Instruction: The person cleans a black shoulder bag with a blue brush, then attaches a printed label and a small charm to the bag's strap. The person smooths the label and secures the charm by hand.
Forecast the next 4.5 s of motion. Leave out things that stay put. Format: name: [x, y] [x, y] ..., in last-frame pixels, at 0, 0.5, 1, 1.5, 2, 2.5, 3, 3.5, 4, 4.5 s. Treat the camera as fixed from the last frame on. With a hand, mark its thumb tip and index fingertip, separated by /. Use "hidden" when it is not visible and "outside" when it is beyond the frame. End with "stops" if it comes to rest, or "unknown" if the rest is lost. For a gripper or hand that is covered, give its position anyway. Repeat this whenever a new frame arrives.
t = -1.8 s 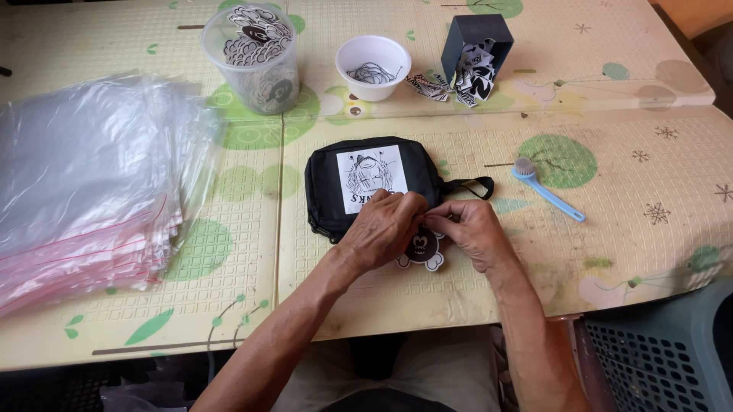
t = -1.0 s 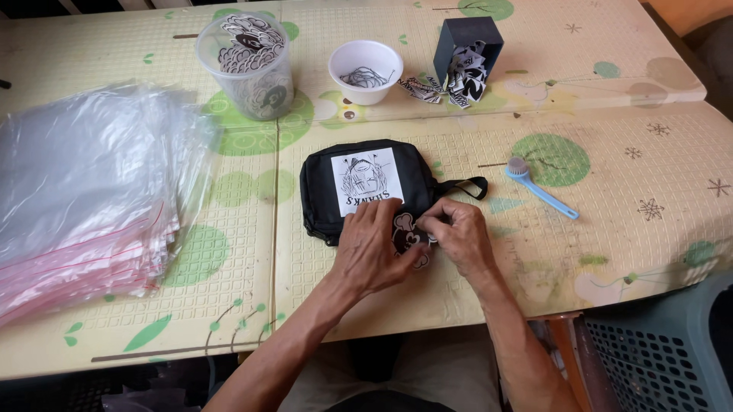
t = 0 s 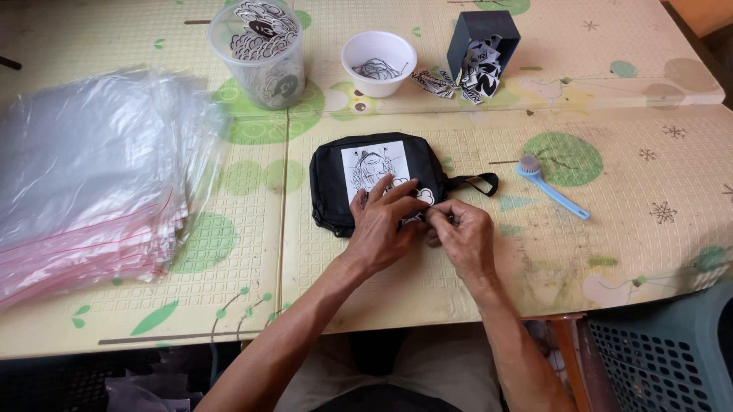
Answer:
left hand: [415, 226]/[427, 207] [418, 218]/[426, 212] [420, 211]/[423, 209] [421, 208]/[422, 207] [420, 210]/[419, 207] [417, 210]/[418, 208] [421, 211]/[420, 210] [421, 208]/[419, 209] [421, 208]/[422, 209] [422, 202]/[422, 207]
right hand: [429, 213]/[424, 212] [433, 212]/[427, 213] [446, 215]/[439, 207] [432, 213]/[429, 210] [431, 217]/[432, 219] [431, 216]/[428, 217] [429, 217]/[426, 218] [428, 219]/[427, 219] [426, 215]/[426, 214] [429, 213]/[427, 212]

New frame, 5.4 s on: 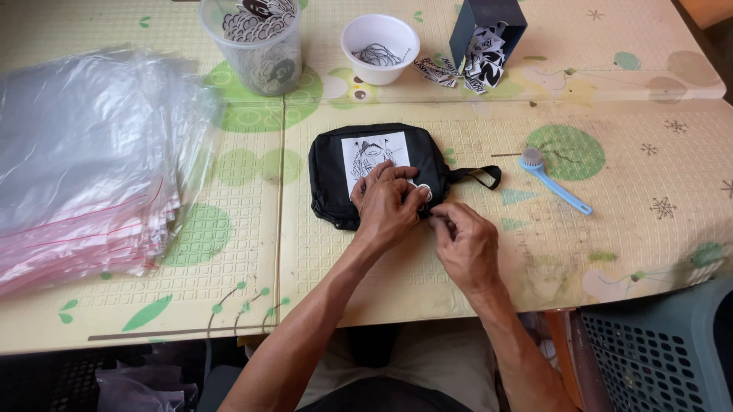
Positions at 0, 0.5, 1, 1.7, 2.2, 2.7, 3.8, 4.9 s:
skull-and-crossbones charm tag with string: [405, 199] [408, 198] [407, 196] [417, 188] stops
left hand: [426, 192]/[424, 200] [423, 187]/[419, 194] [425, 186]/[419, 192] [431, 208]/[429, 198] stops
right hand: [435, 217]/[431, 213] [444, 206]/[436, 195] [428, 199]/[422, 195] [437, 194]/[435, 193] [435, 199]/[434, 195] [436, 214]/[435, 209] [443, 207]/[434, 212] [435, 189]/[435, 192]

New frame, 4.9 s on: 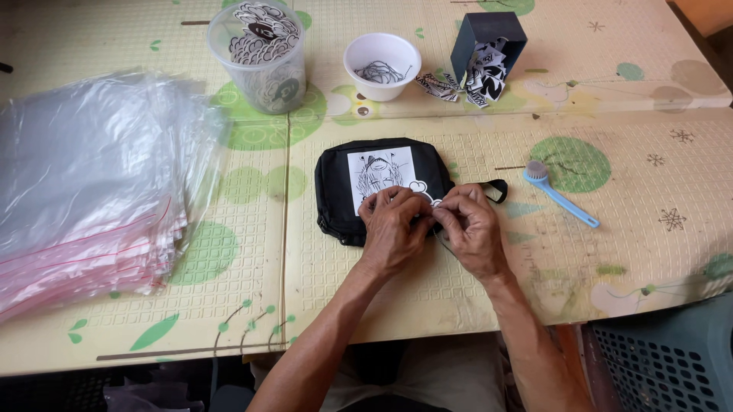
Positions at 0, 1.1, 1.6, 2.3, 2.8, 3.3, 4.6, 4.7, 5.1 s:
right hand: [439, 206]/[439, 208] [449, 226]/[435, 237] [441, 223]/[437, 227] [444, 217]/[449, 210] [443, 222]/[438, 219] stops

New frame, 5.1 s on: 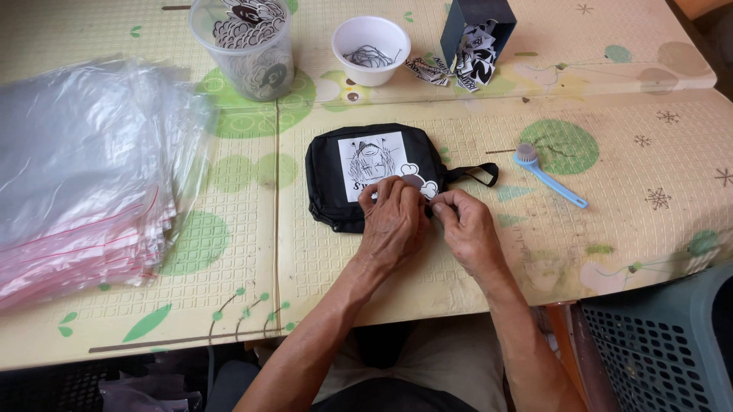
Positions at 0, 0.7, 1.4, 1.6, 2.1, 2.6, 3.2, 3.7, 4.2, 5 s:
white label with black lettering: hidden hidden hidden hidden hidden hidden hidden hidden [454, 57] [366, 224]
left hand: [418, 210]/[415, 207] [422, 208]/[421, 203] [417, 200]/[410, 204] [415, 200]/[408, 205] [413, 199]/[409, 202] [342, 188]/[323, 174] [330, 196]/[311, 180] [326, 193]/[310, 180] [323, 189]/[307, 179] [344, 216]/[349, 209]
right hand: [439, 202]/[430, 201] [437, 208]/[435, 209] [428, 215]/[427, 221] [427, 217]/[427, 224] [429, 219]/[427, 224] [447, 201]/[451, 189] [458, 97]/[459, 96] [458, 78]/[454, 72] [466, 64]/[463, 66] [388, 227]/[378, 217]

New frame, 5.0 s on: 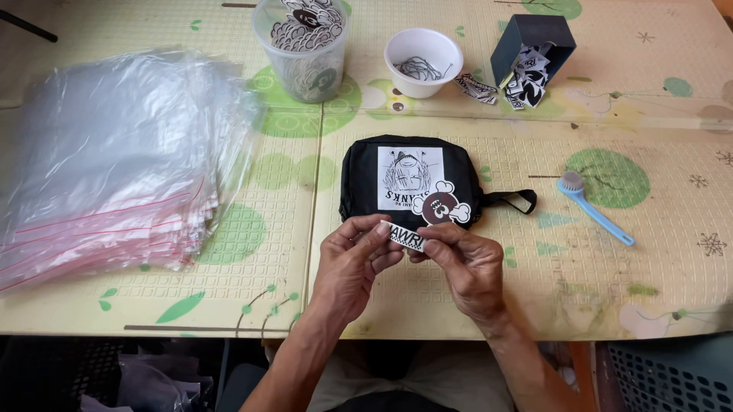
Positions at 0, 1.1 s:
left hand: [384, 227]/[388, 220] [411, 260]/[394, 213]
right hand: [428, 243]/[419, 232] [447, 228]/[435, 225]

